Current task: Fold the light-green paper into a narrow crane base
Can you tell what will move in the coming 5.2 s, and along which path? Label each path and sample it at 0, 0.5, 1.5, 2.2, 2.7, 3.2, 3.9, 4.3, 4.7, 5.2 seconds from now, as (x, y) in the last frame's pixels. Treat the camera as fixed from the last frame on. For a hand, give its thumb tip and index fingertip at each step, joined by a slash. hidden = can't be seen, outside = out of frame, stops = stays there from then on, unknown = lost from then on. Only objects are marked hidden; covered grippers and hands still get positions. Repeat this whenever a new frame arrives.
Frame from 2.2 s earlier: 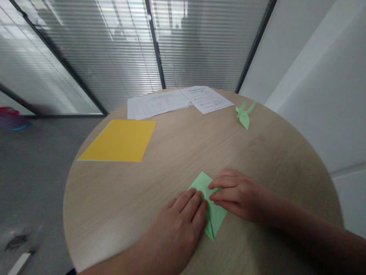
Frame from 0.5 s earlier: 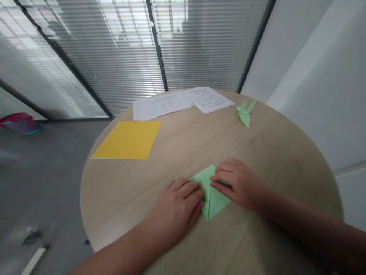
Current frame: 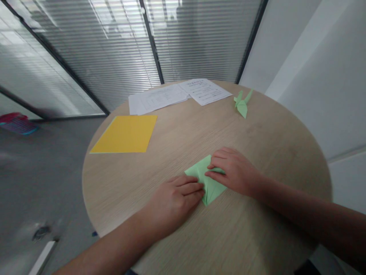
left hand: (203, 199)/(207, 196) (203, 205)/(211, 200) (202, 206)/(210, 202) (203, 206)/(209, 202) (204, 210)/(214, 204) (205, 212)/(214, 210) (204, 213)/(217, 208) (199, 210)/(214, 203) stops
right hand: (206, 173)/(212, 173) (207, 173)/(212, 172) (212, 167)/(208, 170) (204, 168)/(210, 170) stops

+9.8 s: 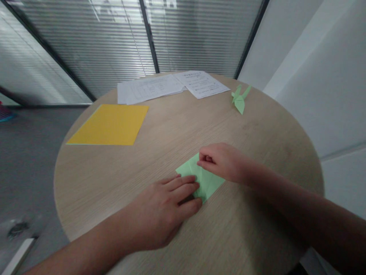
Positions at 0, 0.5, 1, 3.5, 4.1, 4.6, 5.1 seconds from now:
light-green folded paper: (202, 176) (201, 177) (201, 178) (186, 158) (188, 154) (190, 152) (191, 158)
right hand: (200, 163)/(206, 166) (200, 161)/(206, 165) (200, 161)/(208, 165) (196, 160)/(192, 160) unknown

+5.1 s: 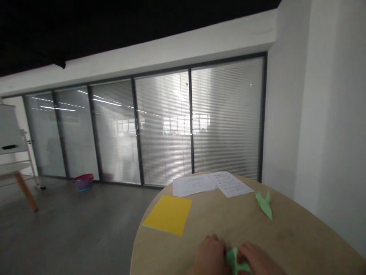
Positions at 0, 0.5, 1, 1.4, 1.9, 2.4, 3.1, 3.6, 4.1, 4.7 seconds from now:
light-green folded paper: (236, 264) (234, 267) (231, 246) (235, 253) (240, 255) (238, 256) (237, 248) (237, 248) (238, 243) (240, 243)
left hand: (227, 273)/(229, 258) (224, 251)/(220, 231) (227, 239)/(228, 231) (230, 233)/(225, 247) (232, 236)/(230, 246) (228, 235)/(227, 244) (233, 236)/(229, 239) unknown
right hand: outside/(239, 267) (239, 254)/(239, 253) (233, 240)/(232, 222) (234, 240)/(234, 247) (236, 240)/(234, 245) (237, 242)/(235, 245) (238, 238)/(237, 241) (239, 236)/(237, 240) (240, 234)/(239, 238) (242, 231)/(240, 235)

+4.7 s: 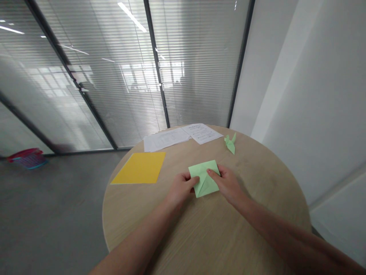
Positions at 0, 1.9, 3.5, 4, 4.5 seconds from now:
light-green folded paper: (205, 179) hidden (196, 188) (197, 188) (202, 186)
left hand: (202, 179)/(202, 181) (201, 185)/(203, 185) (194, 179)/(190, 181) (197, 185)/(196, 176) (198, 182)/(201, 169)

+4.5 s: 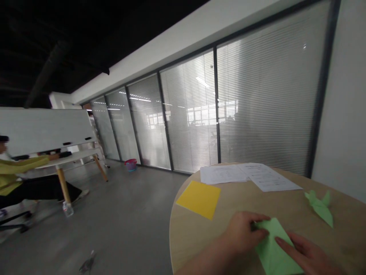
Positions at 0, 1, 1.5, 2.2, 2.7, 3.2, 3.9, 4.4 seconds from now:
light-green folded paper: (276, 247) (277, 243) (280, 246) (281, 245) (279, 250) (279, 253) (283, 252) (285, 248)
left hand: (268, 238)/(272, 221) (272, 226)/(270, 226) (269, 221)/(272, 221) (274, 223)/(274, 221) (274, 228)/(272, 235) (277, 235)/(277, 241) (269, 228)/(265, 234) (260, 217)/(258, 221)
right hand: (274, 238)/(272, 246) (280, 228)/(271, 227) (286, 231)/(273, 223) (294, 238)/(281, 236) (287, 234)/(276, 231) (283, 239)/(282, 249) (287, 237)/(289, 247) (289, 234)/(293, 246)

